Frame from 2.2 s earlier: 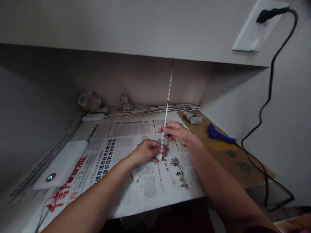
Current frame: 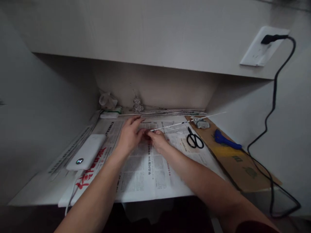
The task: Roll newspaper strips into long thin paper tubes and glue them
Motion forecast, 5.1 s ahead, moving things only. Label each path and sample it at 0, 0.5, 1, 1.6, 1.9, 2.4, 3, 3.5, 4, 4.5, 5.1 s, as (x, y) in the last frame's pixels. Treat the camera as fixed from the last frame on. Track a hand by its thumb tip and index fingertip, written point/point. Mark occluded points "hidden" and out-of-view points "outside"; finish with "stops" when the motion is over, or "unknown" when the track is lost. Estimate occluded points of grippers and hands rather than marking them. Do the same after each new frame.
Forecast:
long thin rolled newspaper tube: (187, 122) (212, 142) (210, 152) (193, 162) (187, 154) (185, 152) (178, 171) (179, 163) stops
narrow newspaper strip: (137, 121) (130, 117) (138, 112) (141, 114) (138, 119) (134, 118) (138, 117) (139, 118) (142, 115) (143, 120) (143, 119)
left hand: (144, 128)/(146, 119) (136, 129)/(139, 131) (145, 122)/(147, 122) (147, 125)/(147, 124) (143, 124)/(144, 122) (138, 120)/(139, 119) (139, 119)/(141, 118) (139, 119)/(142, 118) (143, 121)/(144, 120) (146, 124)/(147, 122) (147, 123)/(148, 122)
right hand: (145, 132)/(146, 132) (141, 128)/(142, 128) (148, 135)/(148, 130) (160, 139)/(157, 134) (161, 137)/(161, 133) (166, 145)/(166, 146) (169, 156)/(170, 164) (165, 153)/(167, 156) (170, 154)/(171, 160) (174, 157)/(175, 158) (174, 156)/(175, 162)

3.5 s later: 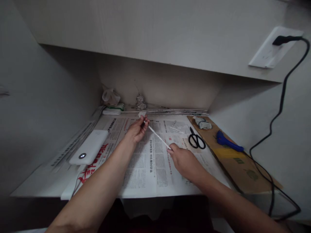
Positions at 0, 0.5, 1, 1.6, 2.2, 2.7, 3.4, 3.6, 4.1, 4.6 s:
long thin rolled newspaper tube: (182, 162) (183, 161) (185, 161) (184, 162) (182, 164) (184, 166) (184, 162) (183, 168) (179, 169) (180, 168)
narrow newspaper strip: (142, 115) (146, 112) (147, 118) (147, 116) (150, 116) (151, 113) (149, 114) (150, 114) stops
left hand: (143, 117)/(146, 116) (146, 119)/(148, 118) (150, 122)/(150, 120) (150, 121)/(152, 120) (153, 123)/(154, 121) (153, 123)/(155, 122) stops
right hand: (169, 151)/(170, 155) (173, 153)/(174, 158) (177, 156)/(178, 157) (177, 155)/(177, 161) (174, 153)/(173, 159) (178, 155)/(175, 164) (168, 150)/(170, 153) (170, 148)/(168, 156) (167, 147)/(164, 155) (165, 145)/(162, 152)

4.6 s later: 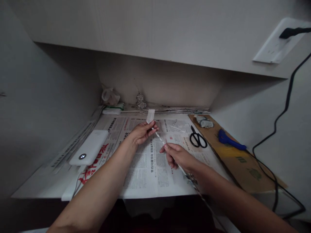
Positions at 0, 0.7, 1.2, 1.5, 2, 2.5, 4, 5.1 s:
long thin rolled newspaper tube: (182, 168) (183, 168) (184, 166) (182, 168) (180, 168) (179, 167) (178, 165) (178, 163)
narrow newspaper strip: (151, 116) (153, 116) (154, 117) (152, 117) (152, 119) (152, 121) (150, 122) (149, 122)
right hand: (166, 145)/(163, 152) (168, 144)/(166, 153) (164, 145)/(166, 148) (166, 142)/(163, 150) (164, 142)/(162, 150) (163, 142)/(162, 149) (158, 136)/(157, 143) (160, 136)/(156, 144)

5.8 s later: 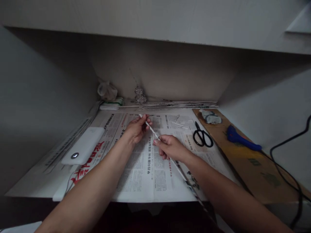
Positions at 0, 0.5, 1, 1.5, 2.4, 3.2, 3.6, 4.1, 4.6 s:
long thin rolled newspaper tube: (177, 166) (171, 164) (168, 169) (166, 173) (169, 164) (178, 161) (179, 158) (180, 157) (176, 157)
narrow newspaper strip: (142, 118) (139, 117) (132, 116) (130, 114) (137, 114) (148, 117) (144, 116) (147, 110) (145, 110)
left hand: (146, 115)/(148, 116) (135, 113)/(143, 114) (126, 110)/(133, 114) (126, 109)/(133, 112) (136, 111)/(142, 114) (156, 122)/(155, 117) (152, 119)/(151, 114) (160, 126)/(162, 124) (158, 126)/(160, 122)
right hand: (154, 141)/(156, 146) (151, 144)/(155, 149) (148, 151)/(153, 155) (153, 147)/(148, 159) (151, 135)/(148, 142) (157, 133)/(156, 137) (158, 131)/(155, 138) (160, 128)/(159, 134) (160, 131)/(158, 136)

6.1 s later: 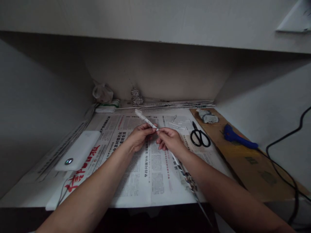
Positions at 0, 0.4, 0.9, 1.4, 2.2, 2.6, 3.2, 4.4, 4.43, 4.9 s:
long thin rolled newspaper tube: (177, 162) (178, 163) (179, 161) (179, 161) (180, 162) (178, 161) (177, 162) (175, 167) (175, 167) (176, 176)
narrow newspaper strip: (142, 116) (145, 118) (136, 119) (147, 127) (148, 127) (151, 117) (137, 115) (151, 112) (152, 114) (171, 116)
left hand: (156, 130)/(156, 126) (153, 127)/(150, 118) (137, 112)/(135, 113) (142, 115)/(147, 118) (149, 135)/(147, 115) (143, 119)/(142, 121) (151, 125)/(152, 126) (162, 133)/(160, 135) (162, 133)/(161, 135) (164, 136)/(167, 137)
right hand: (157, 131)/(156, 133) (158, 133)/(156, 134) (159, 133)/(157, 135) (157, 134)/(156, 135) (156, 135)/(154, 137) (160, 132)/(157, 133) (153, 136)/(154, 141) (155, 129)/(154, 129) (155, 128)/(155, 128) (183, 96)/(181, 98)

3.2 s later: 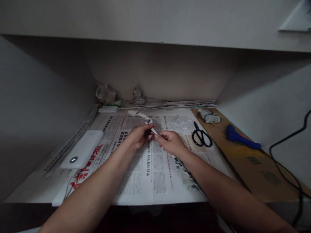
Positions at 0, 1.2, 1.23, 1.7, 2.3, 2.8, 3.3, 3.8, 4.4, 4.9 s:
long thin rolled newspaper tube: (179, 162) (177, 166) (177, 166) (178, 175) (182, 168) (178, 170) (175, 173) (180, 167) (173, 166) (179, 162)
narrow newspaper strip: (139, 115) (153, 112) (154, 114) (172, 116) (150, 115) (149, 118) (150, 117) (144, 115) (148, 115) (137, 112)
left hand: (153, 125)/(154, 125) (164, 133)/(162, 135) (164, 133)/(163, 135) (166, 136)/(168, 137) (157, 125)/(161, 127) (155, 125)/(155, 124) (155, 126)/(154, 126) (153, 123)/(152, 124) (155, 126)/(154, 125) (145, 119)/(146, 119)
right hand: (155, 135)/(156, 140) (157, 129)/(156, 129) (157, 127)/(157, 128) (185, 96)/(183, 98) (208, 114)/(211, 117) (193, 123)/(196, 124) (156, 143)/(158, 144) (158, 136)/(155, 140) (156, 139)/(156, 144) (156, 145)/(158, 150)

